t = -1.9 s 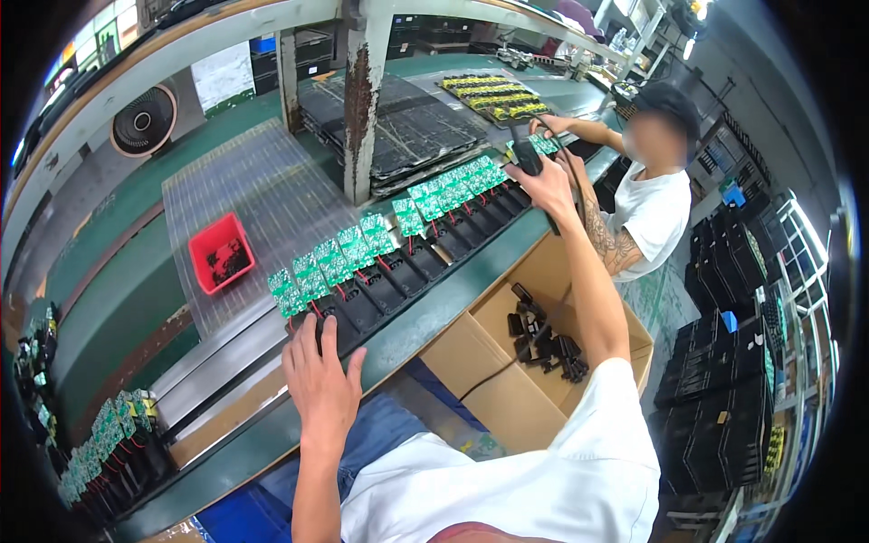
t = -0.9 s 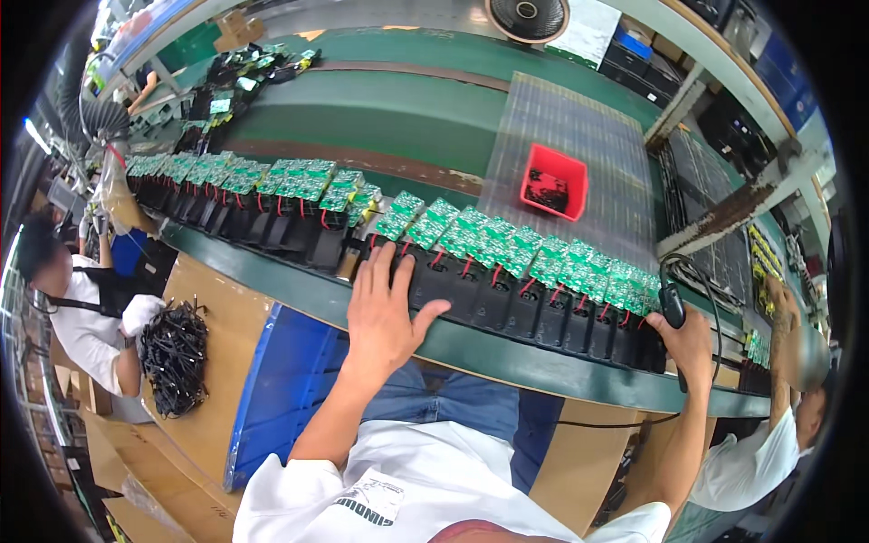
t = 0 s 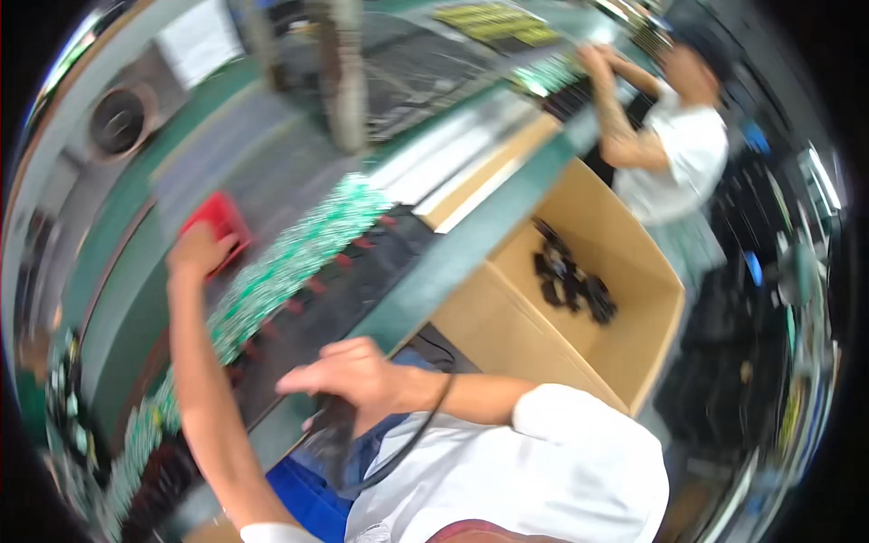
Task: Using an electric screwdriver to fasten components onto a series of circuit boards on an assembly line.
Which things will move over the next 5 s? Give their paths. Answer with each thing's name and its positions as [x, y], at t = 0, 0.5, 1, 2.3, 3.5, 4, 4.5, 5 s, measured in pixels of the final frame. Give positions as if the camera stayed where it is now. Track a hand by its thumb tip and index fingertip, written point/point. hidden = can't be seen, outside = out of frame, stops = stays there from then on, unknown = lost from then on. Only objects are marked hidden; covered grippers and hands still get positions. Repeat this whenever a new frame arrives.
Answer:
black electric screwdriver: [333, 428] [338, 419] [321, 399] [319, 383] [338, 334] [191, 384] [170, 406] [120, 410]
left hand: [232, 237]/[215, 243] [235, 226]/[231, 220] [215, 232]/[220, 232] [198, 209]/[197, 214] [211, 244]/[224, 233] [289, 418]/[275, 408] [281, 429]/[262, 418] [263, 439]/[270, 433]
right hand: [316, 414]/[292, 384] [325, 411]/[318, 387] [314, 406]/[316, 374] [316, 398]/[302, 358] [326, 364]/[305, 323] [162, 338]/[144, 351] [137, 369]/[129, 384] [113, 410]/[112, 410]

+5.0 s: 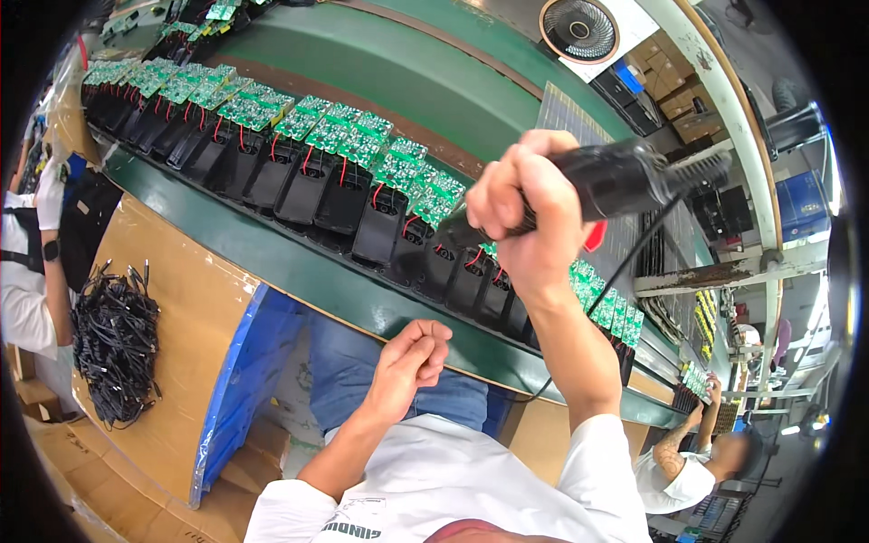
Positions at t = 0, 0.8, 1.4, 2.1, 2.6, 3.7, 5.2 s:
black electric screwdriver: [563, 190] [505, 166] [610, 264] [610, 288] [585, 212] [615, 276] [584, 228]
left hand: [430, 330]/[448, 338] [428, 323]/[433, 336] [466, 336]/[460, 327] [471, 349]/[474, 350] [421, 318]/[441, 325] [472, 338]/[471, 334] [464, 338]/[465, 350]
right hand: [541, 161]/[528, 154] [445, 163]/[449, 166] [646, 217]/[629, 210] [639, 249]/[624, 251] [556, 180]/[548, 179] [645, 236]/[630, 232] [536, 214]/[534, 222]

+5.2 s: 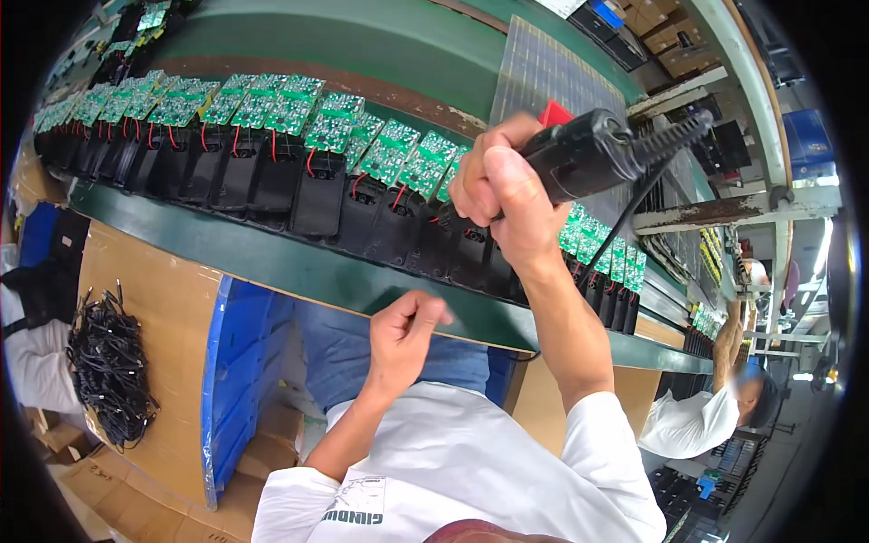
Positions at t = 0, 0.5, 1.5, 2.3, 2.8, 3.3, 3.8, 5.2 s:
black electric screwdriver: [557, 166] [621, 256] [633, 222] [602, 197] [649, 273] [646, 279] [636, 234] [658, 292]
left hand: [442, 303]/[445, 316] [486, 315]/[478, 307] [452, 314]/[468, 324] [472, 317]/[481, 317] [501, 326]/[503, 318] [498, 330]/[500, 321] [469, 323]/[485, 321] [517, 341]/[516, 330]
right hand: [493, 155]/[493, 164] [674, 208]/[659, 208] [608, 187]/[597, 191] [561, 174]/[556, 175] [672, 233]/[659, 230] [662, 242]/[650, 243] [615, 201]/[609, 206] [679, 258]/[669, 260]

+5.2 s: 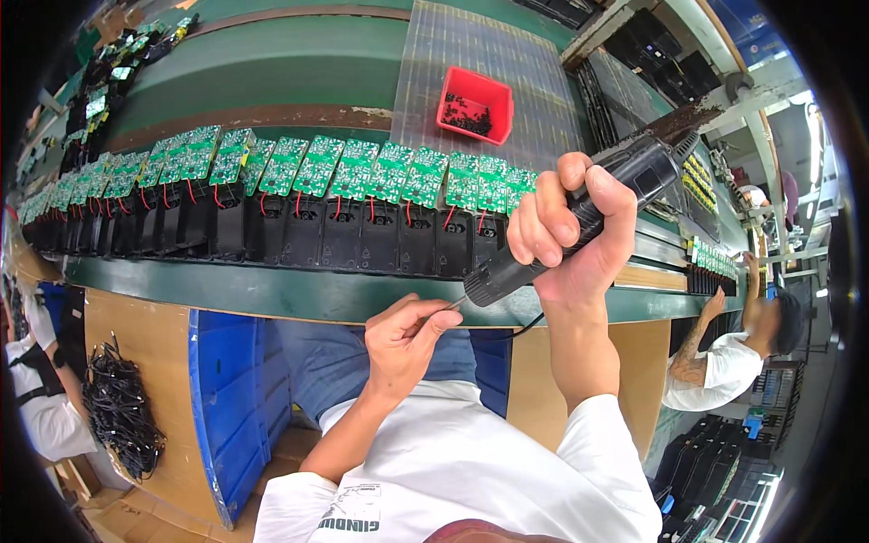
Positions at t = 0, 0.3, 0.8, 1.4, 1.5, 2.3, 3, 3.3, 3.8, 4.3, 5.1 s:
black electric screwdriver: [577, 220] [609, 206] [555, 172] [577, 183] [620, 215] [645, 234] [581, 185] [570, 189] [589, 175] [644, 252] [638, 215]
left hand: [456, 315]/[452, 303] [421, 307]/[427, 292] [417, 310]/[431, 303] [449, 311]/[452, 318] [463, 312]/[461, 317] [451, 307]/[460, 298] [458, 307]/[474, 300] [458, 307]/[475, 303] [455, 313]/[471, 317] [492, 316]/[490, 306] [474, 315]/[488, 314]
right hand: [596, 172]/[576, 176] [587, 163]/[570, 166] [513, 149]/[513, 152] [528, 158]/[524, 157] [604, 170]/[589, 167] [640, 199]/[622, 203] [530, 174]/[534, 175] [511, 187]/[518, 183] [532, 182]/[533, 175] [659, 221]/[646, 219] [618, 187]/[613, 189]

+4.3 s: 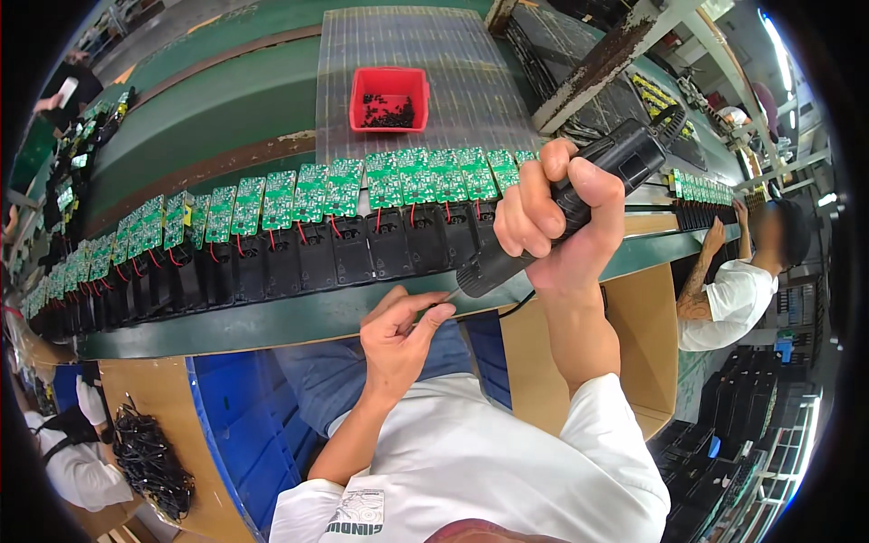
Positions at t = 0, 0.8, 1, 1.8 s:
black electric screwdriver: [568, 206] [562, 164] [550, 161] [608, 179]
left hand: [444, 307]/[441, 297] [430, 309]/[447, 305] [426, 308]/[444, 309] [460, 305]/[459, 299]
right hand: [580, 165]/[558, 167] [529, 140]/[524, 144] [509, 141]/[510, 144] [580, 152]/[565, 149]

